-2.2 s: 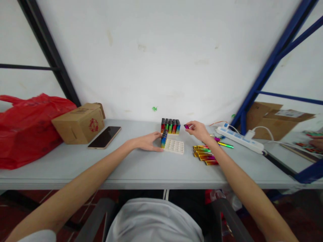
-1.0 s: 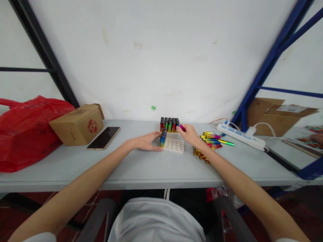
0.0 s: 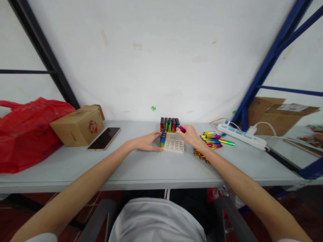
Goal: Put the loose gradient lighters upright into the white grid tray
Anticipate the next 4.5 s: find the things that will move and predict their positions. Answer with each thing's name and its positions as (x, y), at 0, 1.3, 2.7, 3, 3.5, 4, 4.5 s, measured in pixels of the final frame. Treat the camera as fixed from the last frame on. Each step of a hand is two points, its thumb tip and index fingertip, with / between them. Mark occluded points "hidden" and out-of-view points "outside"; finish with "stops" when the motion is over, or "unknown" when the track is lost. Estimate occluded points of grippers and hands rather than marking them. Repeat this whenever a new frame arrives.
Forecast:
magenta-gold gradient lighter: (182, 129) (169, 135) stops
red-gold gradient lighter: hidden hidden (190, 133) (180, 124) (180, 128) (183, 127) (180, 131)
right hand: (176, 129)/(183, 134) (167, 137)/(171, 137) (190, 129)/(189, 129) (181, 126)/(182, 126) (178, 129)/(176, 128) (176, 125)/(181, 133) (174, 130)/(181, 136)

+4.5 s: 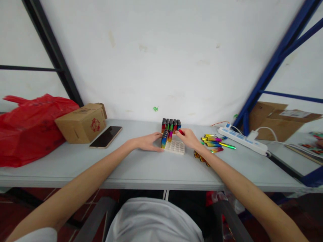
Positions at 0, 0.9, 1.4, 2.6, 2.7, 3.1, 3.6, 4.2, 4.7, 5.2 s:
red-gold gradient lighter: (181, 132) (181, 131) (171, 139) (170, 138) (170, 138) (170, 138) (170, 138) (170, 138) (170, 138) hidden
green-gold gradient lighter: hidden hidden hidden (191, 129) (189, 125) (189, 125) (187, 128) (184, 131) (179, 137) (169, 140)
right hand: (175, 131)/(182, 137) (175, 129)/(178, 135) (171, 135)/(176, 141) (190, 129)/(191, 129) (188, 125)/(189, 126) (186, 121)/(184, 125) (182, 126)/(186, 134) (179, 130)/(183, 136) (173, 134)/(177, 138) (167, 140)/(173, 141)

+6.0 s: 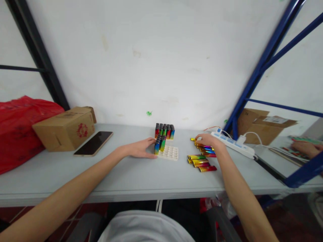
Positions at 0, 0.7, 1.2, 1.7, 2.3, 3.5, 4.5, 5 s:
silver-gold gradient lighter: (196, 141) (185, 143) (185, 132) (177, 133) (176, 135) (169, 146) (162, 148) (162, 147)
blue-gold gradient lighter: hidden hidden hidden (208, 143) (208, 143) (208, 143) (208, 143) (200, 137)
right hand: (198, 142)/(196, 141) (188, 146)/(189, 143) (185, 129)/(185, 131) (173, 131)/(178, 138) (171, 134)/(178, 141) (163, 144)/(171, 147) (159, 148)/(166, 148) (189, 129)/(191, 132)

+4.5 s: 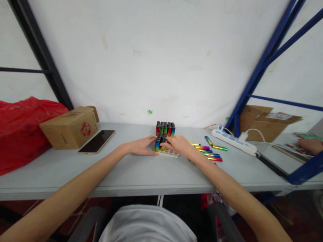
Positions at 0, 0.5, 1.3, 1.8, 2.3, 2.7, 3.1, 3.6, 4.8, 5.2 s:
blue-gold gradient lighter: (209, 141) (201, 134) (189, 125) (181, 131) (180, 132) (177, 132) (169, 143) (163, 147) stops
silver-gold gradient lighter: hidden hidden hidden hidden hidden hidden hidden hidden (188, 143) (187, 135)
right hand: (160, 145)/(167, 146) (189, 127)/(192, 129) (186, 126)/(186, 128) (175, 129)/(181, 137) (175, 130)/(179, 137) (171, 131)/(174, 136) (165, 140)/(170, 145) (163, 143)/(171, 147) (191, 142)/(190, 139) (187, 137)/(188, 137)

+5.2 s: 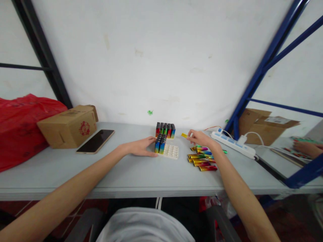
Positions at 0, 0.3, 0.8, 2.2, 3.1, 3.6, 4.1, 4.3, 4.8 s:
silver-gold gradient lighter: (187, 136) (185, 133) (183, 130) (174, 141) (168, 141) stops
magenta-gold gradient lighter: hidden hidden hidden hidden hidden (200, 147) (196, 135) (190, 129) (189, 132)
right hand: (187, 139)/(187, 138) (183, 128)/(185, 133) (178, 127)/(184, 136) (170, 136)/(174, 141) (174, 138)/(177, 141) (204, 150)/(200, 146) (195, 138)/(195, 137) (189, 130)/(189, 131) (186, 125)/(186, 131)

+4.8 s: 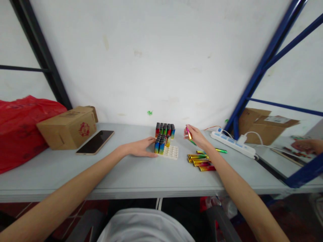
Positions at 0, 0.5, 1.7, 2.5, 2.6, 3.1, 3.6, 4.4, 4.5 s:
magenta-gold gradient lighter: (189, 132) (182, 134) (178, 134) (170, 142) stops
green-gold gradient lighter: (193, 143) (193, 143) (193, 143) (193, 143) (193, 143) (187, 140) (184, 140) (186, 130) (187, 130)
right hand: (186, 125)/(186, 131) (175, 132)/(182, 139) (174, 133)/(177, 139) (166, 140)/(173, 145) (167, 141)/(173, 145) (173, 138)/(179, 144) (186, 143)/(185, 140) (185, 126)/(183, 127) (184, 125)/(182, 127)

